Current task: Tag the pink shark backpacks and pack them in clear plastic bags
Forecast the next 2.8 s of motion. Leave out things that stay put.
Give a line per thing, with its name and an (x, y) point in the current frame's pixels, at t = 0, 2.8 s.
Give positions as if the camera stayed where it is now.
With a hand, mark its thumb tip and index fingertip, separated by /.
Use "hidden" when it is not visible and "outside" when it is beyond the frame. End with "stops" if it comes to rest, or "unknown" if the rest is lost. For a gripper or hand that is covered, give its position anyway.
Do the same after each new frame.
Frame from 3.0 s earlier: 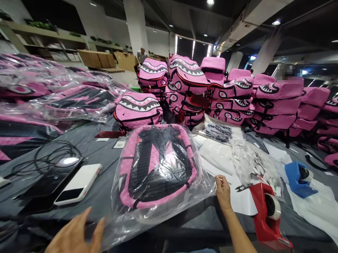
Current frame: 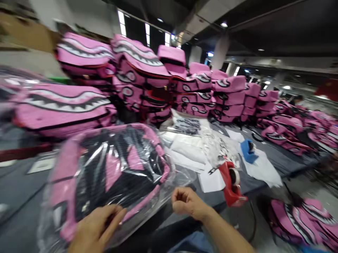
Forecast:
left hand: (124, 214)/(118, 222) (79, 237)/(87, 238)

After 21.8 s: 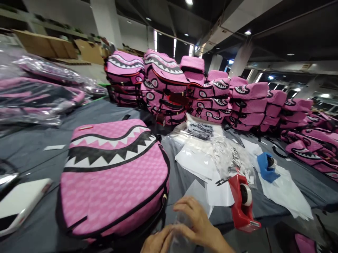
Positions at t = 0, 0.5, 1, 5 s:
pink shark backpack: (114, 176) (114, 176) (114, 176) (105, 166)
translucent white wrapping sheet: (181, 235) outside outside (105, 201)
right hand: (173, 228)/(171, 215) (150, 244)/(152, 223) (158, 227)/(154, 226) (147, 192)/(140, 194)

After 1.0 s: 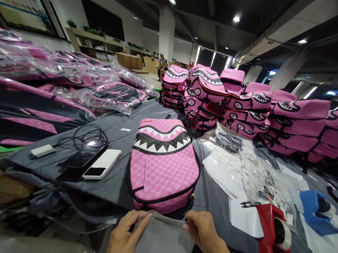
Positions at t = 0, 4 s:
pink shark backpack: (164, 165) (161, 153)
translucent white wrapping sheet: (165, 235) (167, 180)
left hand: (152, 214)/(147, 216) (133, 187)/(150, 179)
right hand: (186, 221)/(182, 218) (191, 185)/(187, 184)

